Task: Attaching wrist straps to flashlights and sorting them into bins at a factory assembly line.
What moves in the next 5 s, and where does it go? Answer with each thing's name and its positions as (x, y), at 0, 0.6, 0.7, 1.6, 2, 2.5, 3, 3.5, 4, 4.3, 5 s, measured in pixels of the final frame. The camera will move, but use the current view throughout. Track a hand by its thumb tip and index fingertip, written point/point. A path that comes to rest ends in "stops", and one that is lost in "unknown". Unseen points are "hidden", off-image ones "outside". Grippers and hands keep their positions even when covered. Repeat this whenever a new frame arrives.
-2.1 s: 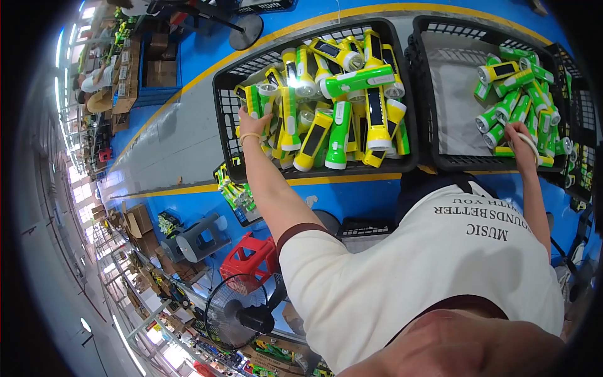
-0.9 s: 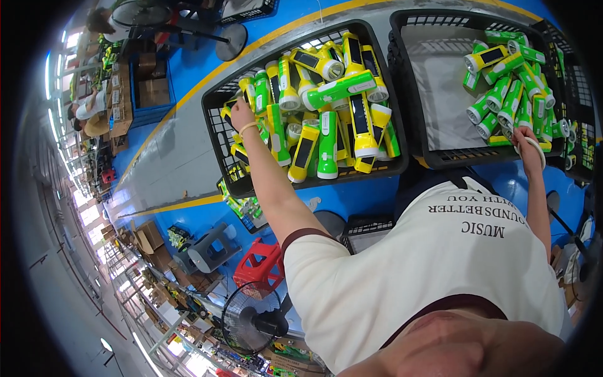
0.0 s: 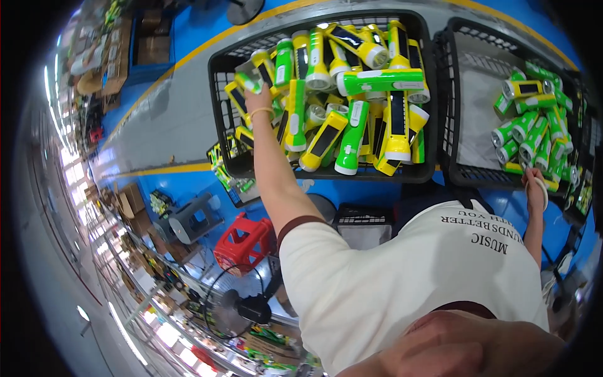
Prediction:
white tape roll: (541, 190) (538, 177) (538, 173) (538, 175) (544, 179) (544, 182) (546, 190) (543, 190) (554, 192) (561, 191) (563, 179)
green and yellow flashlight: (524, 89) (524, 89) (524, 89) (524, 89) (524, 89) (524, 89) (524, 89) (524, 89) (524, 89) (520, 85) (532, 135)
green and yellow flashlight: (239, 104) (239, 104) (239, 104) (255, 132) (256, 134) (256, 134) hidden hidden hidden hidden hidden
green and yellow flashlight: (296, 115) (296, 115) (296, 115) (296, 115) (296, 115) (290, 122) (285, 62) hidden hidden hidden hidden
left hand: (262, 90)/(245, 94) (267, 103)/(252, 96) (267, 102)/(254, 95) (268, 134)/(246, 132) (289, 116)/(283, 108) (296, 128)/(291, 125) (282, 84)/(264, 68) (278, 69)/(258, 75) (370, 55)/(362, 45) (507, 107)/(507, 90) (534, 169)/(532, 145)
right hand: (528, 168)/(527, 174) (526, 153)/(525, 159) (527, 151)/(525, 158) (526, 151)/(525, 157) (533, 156)/(532, 162) (536, 158)/(534, 164) (537, 165)/(535, 170) (533, 165)/(531, 171) (547, 167)/(544, 167) (554, 165)/(550, 164) (552, 166)/(548, 166)

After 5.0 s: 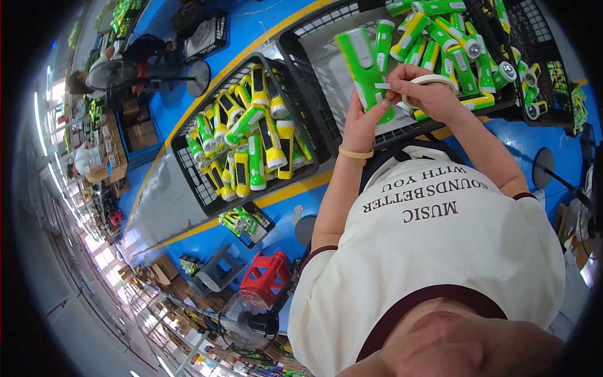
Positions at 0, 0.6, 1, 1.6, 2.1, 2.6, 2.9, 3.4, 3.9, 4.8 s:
white tape roll: (433, 83) (387, 101) (337, 129) (416, 90) (482, 114) (476, 100) (479, 96) (416, 91) (364, 113) (325, 119)
green and yellow flashlight: (366, 74) (319, 93) (301, 139) (225, 164) hidden hidden hidden hidden hidden hidden
green and yellow flashlight: hidden hidden (414, 63) (414, 63) (414, 63) (414, 63) (407, 68) (352, 86) (297, 108) (268, 139)
left hand: (385, 102)/(379, 81) (326, 118)/(322, 104) (293, 150)/(306, 141) (231, 165)/(221, 163) (225, 161)/(216, 164) (381, 83)/(371, 68) (410, 77)/(400, 78) (369, 124)/(357, 90) (291, 136)/(300, 107) (267, 144)/(274, 132)
right hand: (396, 83)/(396, 87) (340, 113)/(356, 102) (305, 144)/(314, 142) (379, 84)/(385, 87) (454, 94)/(457, 100) (444, 80)/(446, 85) (448, 75)/(448, 81) (372, 94)/(375, 100) (320, 130)/(329, 127) (292, 130)/(299, 128)

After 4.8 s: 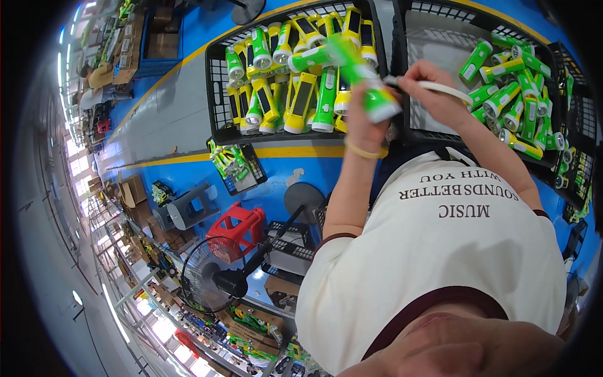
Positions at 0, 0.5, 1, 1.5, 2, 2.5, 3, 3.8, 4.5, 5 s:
white tape roll: (445, 91) (533, 113) (544, 149) (508, 108) (455, 97) (484, 87) (523, 120) (503, 110) (529, 142) (541, 178)
green and yellow flashlight: (479, 98) (479, 98) (466, 96) (445, 73) (385, 81) (280, 93) (271, 98) (271, 98) hidden hidden
green and yellow flashlight: (475, 60) (475, 60) (475, 60) (475, 60) (475, 60) (475, 60) (475, 60) (475, 60) (475, 60) (457, 38)
green and yellow flashlight: (313, 58) (313, 58) (313, 58) (313, 58) (313, 58) (313, 58) (313, 58) (328, 53) hidden hidden
left hand: (360, 82)/(368, 75) (330, 71)/(315, 61) (465, 112)/(455, 102) (441, 85)/(448, 74) (398, 97)/(394, 87) (283, 104)/(265, 105) (368, 73)/(365, 57) (314, 60)/(320, 45) (440, 57)/(438, 41) (453, 54)/(444, 41)
right hand: (404, 83)/(410, 85) (512, 82)/(510, 86) (530, 120)/(528, 122) (474, 99)/(471, 100) (416, 98)/(426, 97) (451, 71)/(453, 76) (505, 99)/(504, 104) (480, 88)/(480, 94) (510, 119)/(511, 123) (530, 153)/(530, 158)

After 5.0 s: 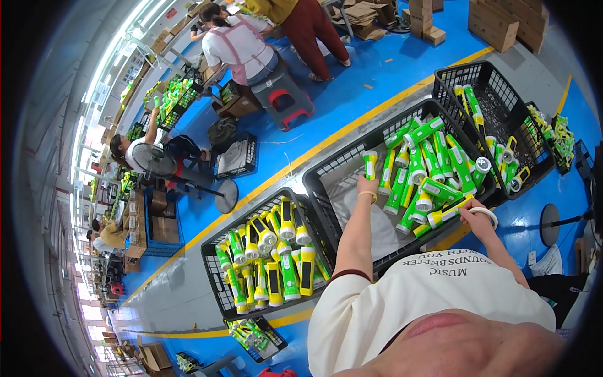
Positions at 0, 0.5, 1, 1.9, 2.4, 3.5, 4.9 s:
white tape roll: (483, 216) (423, 183) (377, 209) (366, 203) (461, 189) (375, 232) (462, 211)
green and yellow flashlight: (370, 167) (348, 205) (337, 235) (250, 284) hidden hidden hidden
green and yellow flashlight: hidden hidden hidden hidden (396, 189) (321, 233) hidden
left hand: (375, 182)/(365, 175) (343, 208)/(349, 188) (338, 236)/(325, 215) (242, 275)/(248, 276) (388, 204)/(380, 195) (325, 247)/(330, 237) (383, 183)/(372, 171)
right hand: (461, 210)/(464, 213) (395, 187)/(398, 191) (347, 230)/(354, 229) (336, 210)/(340, 209) (436, 179)/(435, 181) (342, 239)/(352, 231) (437, 209)/(440, 212)

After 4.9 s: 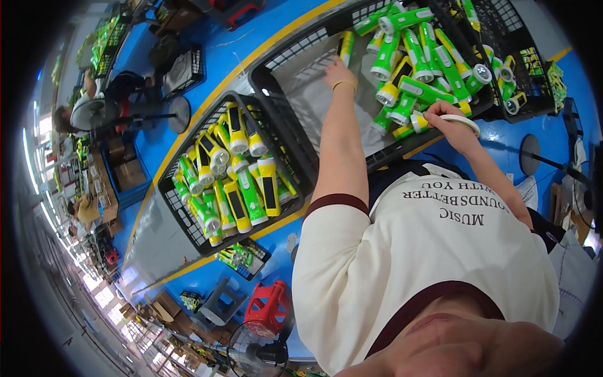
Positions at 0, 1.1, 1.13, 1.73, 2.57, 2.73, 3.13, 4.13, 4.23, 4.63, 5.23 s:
white tape roll: (459, 123) (324, 149) (321, 152) (451, 107) (462, 112) (425, 112) (358, 139) (397, 94) (432, 89) (486, 98) (445, 101)
green and yellow flashlight: (344, 50) (264, 174) (264, 175) (224, 201) (224, 201) (224, 201) (224, 201) hidden hidden hidden hidden
green and yellow flashlight: hidden hidden hidden (400, 86) (373, 95) (348, 122) (295, 173) (228, 192) (239, 186) (240, 196) (240, 196)
green and yellow flashlight: hidden hidden hidden hidden hidden hidden hidden hidden hidden (385, 112) (349, 126)
left hand: (350, 74)/(336, 60) (280, 179)/(283, 162) (281, 180)/(282, 164) (255, 162)/(239, 162) (377, 106)/(364, 99) (352, 129)/(347, 114) (306, 169)/(295, 140) (235, 187)/(229, 196) (246, 178)/(230, 185) (419, 115)/(412, 98) (375, 133)/(370, 123)
right hand: (426, 114)/(430, 118) (290, 174)/(300, 163) (289, 176)/(299, 167) (414, 93)/(418, 97) (428, 99)/(426, 101) (385, 107)/(383, 110) (311, 160)/(321, 155) (361, 95)/(368, 98) (398, 82)/(402, 87) (466, 77)/(466, 83) (411, 84)/(412, 90)

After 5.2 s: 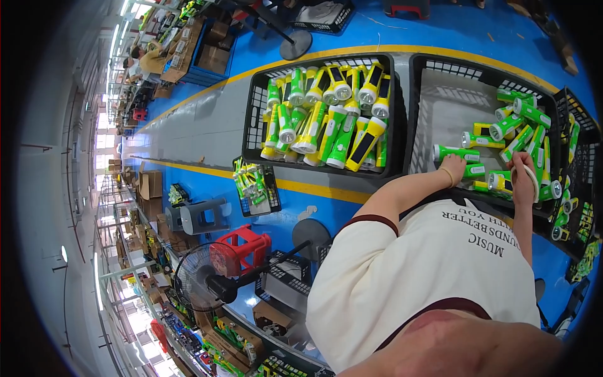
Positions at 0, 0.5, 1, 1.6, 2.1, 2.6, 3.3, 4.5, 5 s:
white tape roll: (530, 182) (498, 153) (483, 144) (507, 153) (520, 178) (497, 164) (419, 127) (532, 188) (502, 147)
green and yellow flashlight: (468, 172) (443, 101) (439, 104) (356, 119) hidden hidden hidden hidden hidden
green and yellow flashlight: (456, 154) (456, 154) (456, 154) (456, 154) (456, 150) (463, 131) (362, 122) stops
green and yellow flashlight: (483, 140) (483, 140) (483, 140) (483, 140) (483, 140) (483, 140) (483, 140) (484, 143) (469, 128)
left hand: (458, 174)/(459, 165) (443, 115)/(447, 112) (434, 120)/(440, 112) (363, 120)/(364, 119) (444, 155)/(443, 143) (447, 134)/(459, 136) (371, 136)/(373, 122) (473, 145)/(475, 134) (458, 136)/(458, 130)
right hand: (518, 154)/(516, 159) (472, 134)/(470, 137) (448, 129)/(460, 131) (483, 135)/(486, 140) (501, 159)/(500, 164) (468, 153)/(468, 157) (383, 133)/(396, 131) (515, 166)/(514, 171) (487, 136)/(484, 139)

